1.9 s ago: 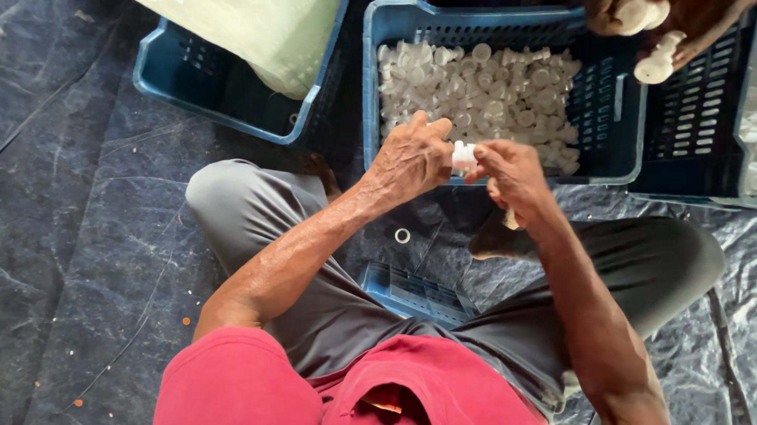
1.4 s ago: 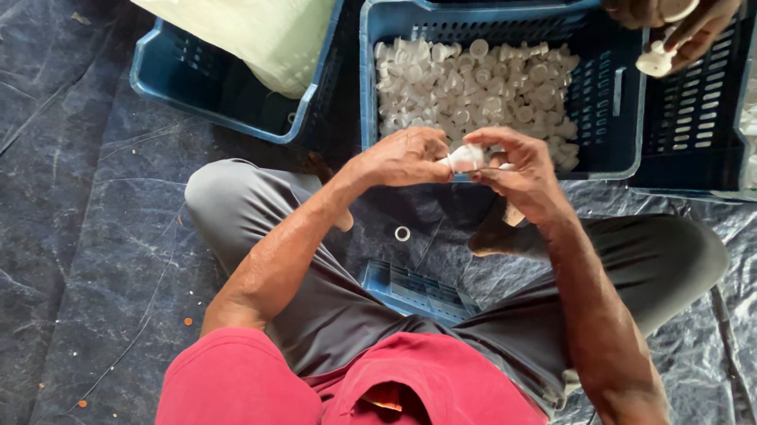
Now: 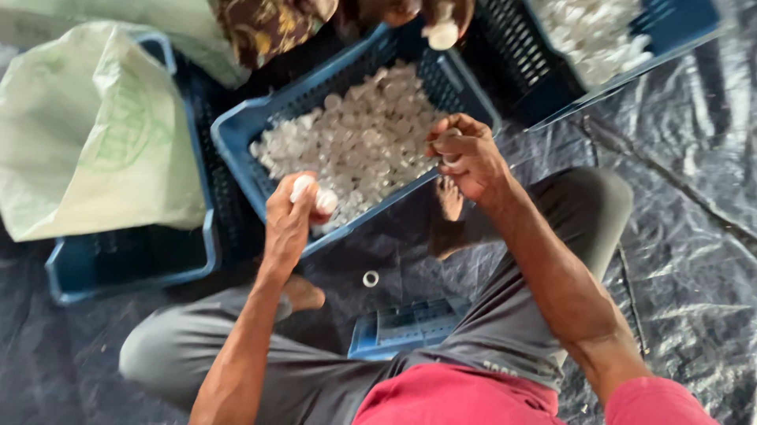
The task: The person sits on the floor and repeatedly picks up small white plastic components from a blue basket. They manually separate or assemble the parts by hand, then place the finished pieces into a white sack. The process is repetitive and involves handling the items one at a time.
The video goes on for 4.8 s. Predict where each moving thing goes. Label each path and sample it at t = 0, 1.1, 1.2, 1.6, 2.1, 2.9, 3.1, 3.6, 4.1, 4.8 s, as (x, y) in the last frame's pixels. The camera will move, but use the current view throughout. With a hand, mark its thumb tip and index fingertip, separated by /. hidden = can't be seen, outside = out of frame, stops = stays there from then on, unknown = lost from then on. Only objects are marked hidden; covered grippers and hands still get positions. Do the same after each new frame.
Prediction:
white plastic tap: (313, 195) (337, 185) (326, 184) (342, 193) (339, 204) (344, 203) (342, 203) (341, 200) (340, 201) (336, 206)
bunch of white plastic rings: (451, 148) (378, 228) (384, 209) (375, 213) (368, 204) (375, 211) (374, 206) (372, 206) (375, 207) (358, 199)
left hand: (308, 185)/(314, 178) (339, 199)/(330, 183) (333, 198)/(323, 182) (333, 201)/(330, 198) (327, 190)/(325, 206) (332, 202)/(325, 206) (334, 206)/(326, 206) (330, 207)/(324, 206) (331, 206)/(322, 207) (321, 189)/(335, 212)
right hand: (445, 139)/(450, 128) (351, 206)/(348, 210) (358, 190)/(348, 194) (347, 195)/(339, 192) (347, 217)/(337, 192) (349, 180)/(342, 196) (353, 192)/(343, 192) (354, 192)/(345, 191) (354, 188)/(344, 189) (344, 211)/(336, 195)

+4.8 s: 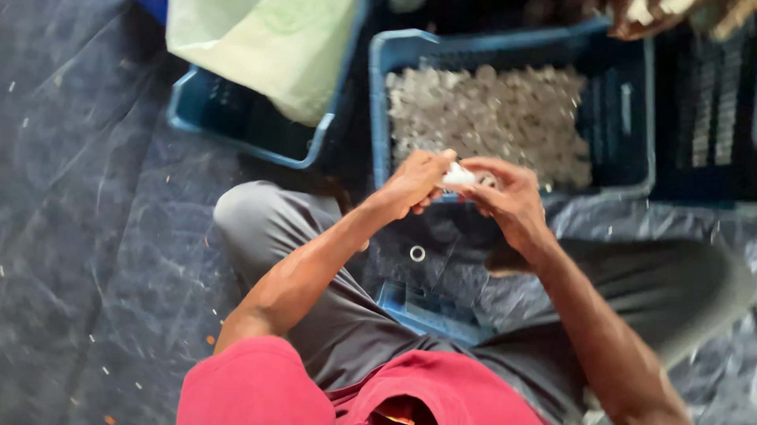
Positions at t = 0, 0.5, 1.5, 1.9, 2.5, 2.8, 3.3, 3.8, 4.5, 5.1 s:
white plastic tap: (457, 176) (463, 171) (453, 173) (417, 136) (357, 73) (366, 71) (657, 168) hidden hidden hidden
left hand: (452, 153)/(448, 180) (450, 180)/(455, 164) (446, 173)/(435, 169) (403, 124)/(410, 146) (344, 79)/(360, 82) (351, 78)/(355, 81) (418, 149)/(420, 144) (385, 95)/(395, 95) (309, 58)/(329, 59) (378, 86)/(389, 92)
right hand: (467, 185)/(464, 166) (482, 167)/(471, 155) (468, 168)/(457, 158) (498, 154)/(471, 148) outside (341, 17)/(340, 23) (679, 176)/(649, 172) (540, 174)/(532, 165) (424, 152)/(404, 127) (470, 134)/(473, 122)

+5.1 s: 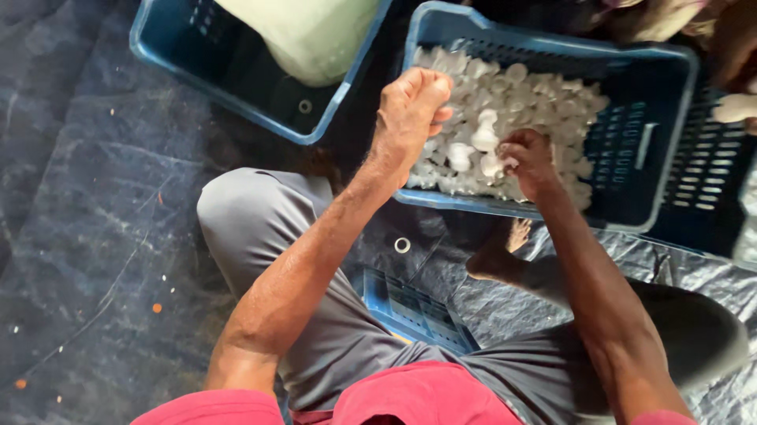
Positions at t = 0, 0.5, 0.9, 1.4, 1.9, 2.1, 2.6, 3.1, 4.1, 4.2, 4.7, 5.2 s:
white plastic tap: (487, 135) (548, 202) (535, 178) (518, 179) (512, 179) (514, 184) (518, 188) (512, 187) (463, 125) (443, 106) (423, 87) hidden
left hand: (441, 85)/(447, 92) (538, 189)/(542, 145) (542, 196)/(538, 160) (519, 185)/(535, 135) (507, 196)/(496, 180) (502, 194)/(494, 185) (515, 203)/(496, 185) (505, 206)/(491, 186) (476, 132)/(477, 102) (463, 107)/(457, 85) (415, 54)/(428, 72) (521, 195)/(509, 172)
right hand: (499, 145)/(504, 133) (625, 178)/(593, 174) (588, 178)/(578, 167) (542, 175)/(520, 176) (525, 181)/(512, 176) (521, 179)/(512, 180) (527, 200)/(533, 169) (540, 184)/(526, 172) (526, 168)/(522, 159) (495, 166)/(496, 159) (454, 156)/(461, 152) (509, 188)/(491, 186)

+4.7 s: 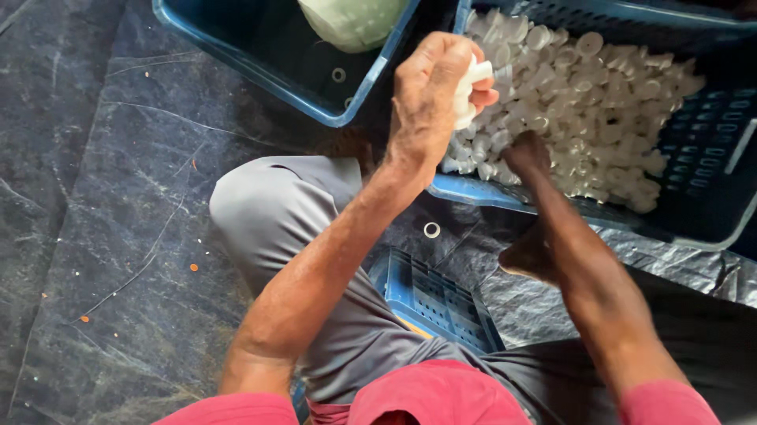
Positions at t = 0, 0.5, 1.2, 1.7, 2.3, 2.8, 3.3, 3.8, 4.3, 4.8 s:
white plastic tap: (468, 90) hidden hidden hidden hidden hidden hidden hidden hidden (462, 196)
white plastic tap: hidden (568, 191) (549, 227) (553, 220) (544, 224) (544, 228) (539, 230) (530, 257) (518, 201) (492, 132)
left hand: (462, 51)/(476, 69) (573, 225)/(561, 191) (528, 227)/(526, 226) (532, 218)/(520, 216) (526, 223)/(520, 221) (526, 226)/(518, 224) (522, 242)/(507, 226) (511, 273)/(502, 268) (511, 220)/(506, 210) (513, 146)/(506, 136)
right hand: (499, 144)/(507, 139) (559, 209)/(537, 203) (564, 215)/(554, 212) (577, 233)/(578, 205) (571, 203)/(549, 206) (552, 227)/(544, 209) (535, 245)/(541, 217) (547, 260)/(539, 238) (713, 251)/(704, 256) (517, 233)/(521, 229)

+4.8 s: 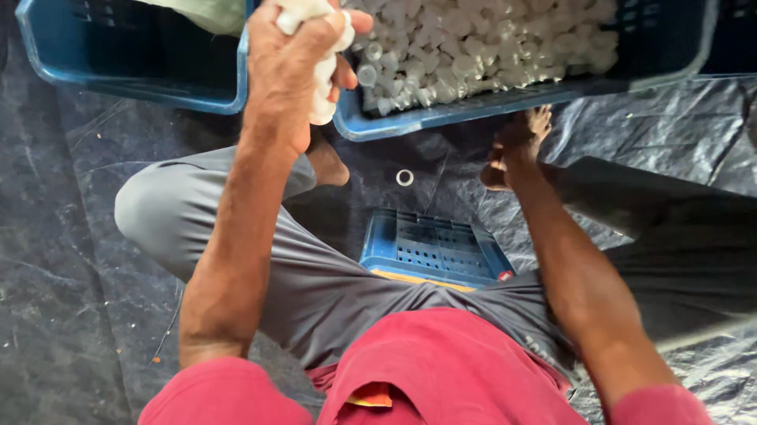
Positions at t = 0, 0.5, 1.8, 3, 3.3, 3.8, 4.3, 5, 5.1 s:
small white plastic ring: (405, 178) (405, 178) (321, 120) hidden hidden hidden hidden hidden hidden
white plastic tap: (322, 100) (276, 35) (138, 18) (447, 95) outside hidden hidden hidden hidden
white plastic tap: (310, 17) outside outside (450, 60) outside hidden hidden hidden hidden
white plastic tap: hidden hidden hidden hidden hidden hidden hidden (427, 9) outside
left hand: (337, 21)/(334, 15) outside outside (450, 30)/(460, 47) outside (461, 40)/(459, 31) (471, 62)/(491, 45) (433, 8)/outside outside
right hand: (487, 135)/(491, 130) (480, 111)/(488, 108) (294, 87)/(294, 102) (528, 26)/(513, 9) outside outside outside outside outside

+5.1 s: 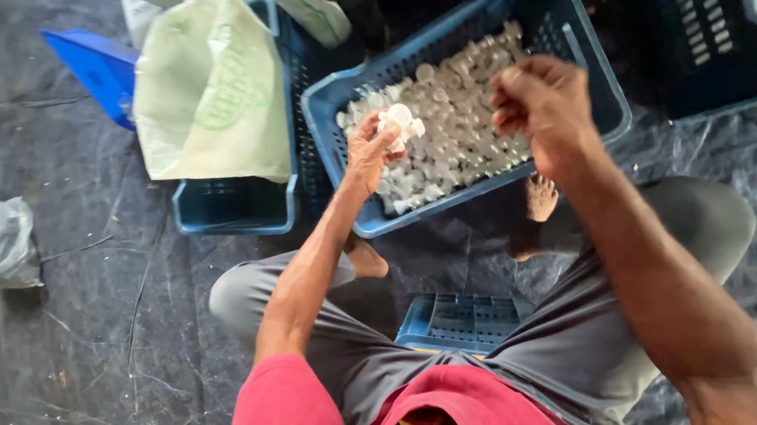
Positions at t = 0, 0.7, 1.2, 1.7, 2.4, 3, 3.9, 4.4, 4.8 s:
pale green-white plastic sack: (215, 94) (215, 94) (215, 94) (215, 94) (215, 94) (215, 94) (215, 94) (215, 94) (227, 118)
white plastic tap: (400, 125) (390, 160) (375, 122) (395, 149) (403, 168) (401, 167) (407, 170) (182, 84) hidden
translucent white plastic ring: hidden hidden hidden hidden hidden hidden hidden (445, 98) (449, 117)
left hand: (398, 130)/(394, 111) (354, 132)/(361, 130) (388, 140)/(381, 119) (380, 169)/(377, 165) (409, 185)/(396, 177) (398, 178)/(383, 181) (409, 184)/(395, 179) (199, 87)/(195, 99) (148, 103)/(155, 103)
right hand: (506, 73)/(496, 84) (399, 167)/(396, 149) (398, 132)/(391, 125) (397, 151)/(403, 145) (403, 179)/(395, 160) (402, 164)/(402, 148) (409, 178)/(402, 157) (451, 84)/(443, 89) (457, 94)/(434, 106)

